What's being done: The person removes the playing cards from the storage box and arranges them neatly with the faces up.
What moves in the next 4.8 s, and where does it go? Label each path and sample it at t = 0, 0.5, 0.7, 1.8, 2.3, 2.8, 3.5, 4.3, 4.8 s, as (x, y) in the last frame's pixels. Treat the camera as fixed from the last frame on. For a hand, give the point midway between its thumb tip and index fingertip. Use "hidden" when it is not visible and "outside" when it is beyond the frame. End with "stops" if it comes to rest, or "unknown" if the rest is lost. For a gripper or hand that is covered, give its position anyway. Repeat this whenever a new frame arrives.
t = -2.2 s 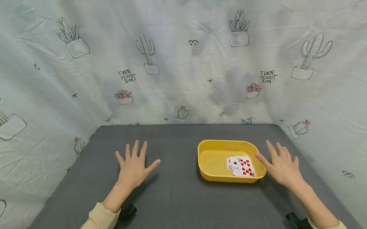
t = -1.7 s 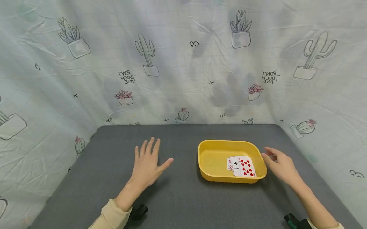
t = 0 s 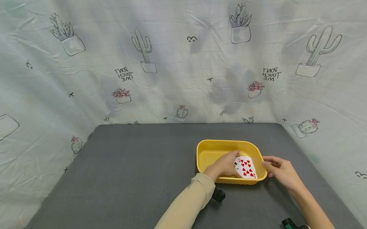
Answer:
ten of hearts playing card: (245, 168) (246, 167) (245, 166) (247, 164) (247, 164) (248, 161) (196, 151) (185, 162) (184, 162)
left hand: (242, 165) (242, 163) (242, 163) (244, 161) (244, 162) (244, 159) (189, 152) (178, 162) (178, 163)

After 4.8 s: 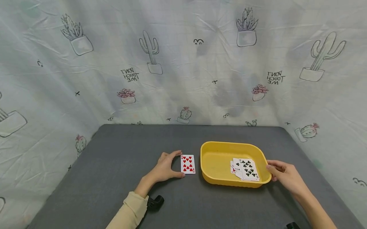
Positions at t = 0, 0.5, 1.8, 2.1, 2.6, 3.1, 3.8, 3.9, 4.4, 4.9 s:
left hand: (182, 164) (182, 162) (240, 166) (243, 169) (244, 165) (244, 166) (245, 165) (245, 164) (246, 161) (246, 160)

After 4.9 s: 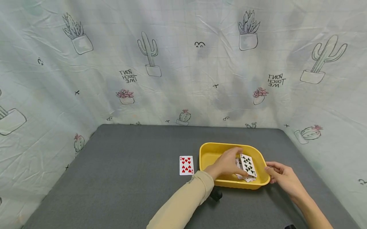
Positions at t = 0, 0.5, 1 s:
ten of clubs playing card: (248, 165) (246, 164) (215, 161)
left hand: (245, 163) (242, 161) (208, 160)

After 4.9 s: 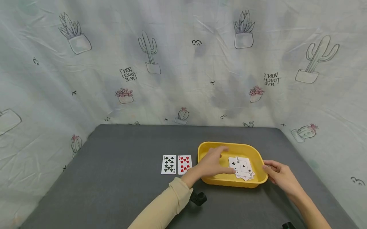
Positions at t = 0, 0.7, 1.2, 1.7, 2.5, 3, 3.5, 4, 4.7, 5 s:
black ace playing card: (244, 167) (244, 167) (244, 167) (244, 167) (243, 167) (240, 161) (230, 155) (176, 155) (152, 165) (153, 167)
left hand: (232, 160) (240, 164) (240, 166) (240, 166) (240, 167) (237, 161) (226, 156) (170, 158) (144, 168) (145, 169)

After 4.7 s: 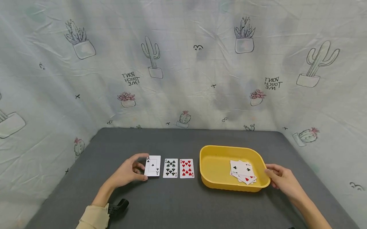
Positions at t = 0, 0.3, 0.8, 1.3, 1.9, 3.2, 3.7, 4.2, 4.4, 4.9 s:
left hand: (145, 168) (146, 169) (147, 169) (146, 169) (146, 171) (175, 158) (233, 162) (237, 167) (236, 169) (237, 176)

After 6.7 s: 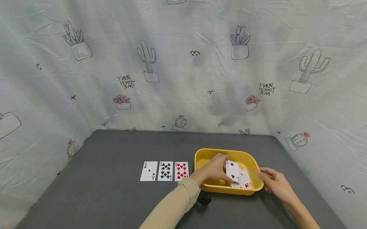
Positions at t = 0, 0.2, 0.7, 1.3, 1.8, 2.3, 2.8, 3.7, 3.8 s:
two of clubs playing card: (232, 171) (233, 170) (211, 162) (152, 164) (129, 165) (131, 171) stops
left hand: (231, 170) (232, 169) (207, 161) (147, 165) (122, 166) (126, 171) stops

